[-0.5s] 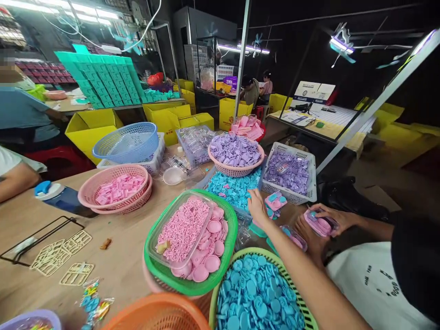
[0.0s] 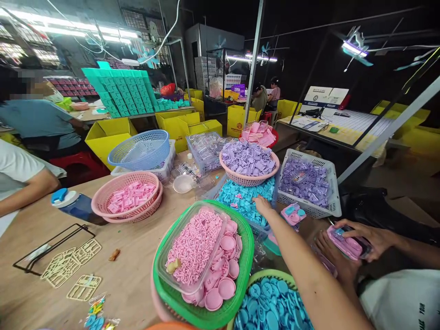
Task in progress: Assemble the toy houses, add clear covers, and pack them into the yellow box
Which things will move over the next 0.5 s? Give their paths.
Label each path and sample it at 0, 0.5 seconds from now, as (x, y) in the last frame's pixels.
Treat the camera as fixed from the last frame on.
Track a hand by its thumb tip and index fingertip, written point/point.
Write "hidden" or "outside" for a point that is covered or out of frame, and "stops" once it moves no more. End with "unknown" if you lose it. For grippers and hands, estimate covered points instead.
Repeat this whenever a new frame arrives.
bunch of small blue toy parts: (256, 203) (246, 218)
right hand: (251, 203)/(253, 201) (243, 223)/(239, 217)

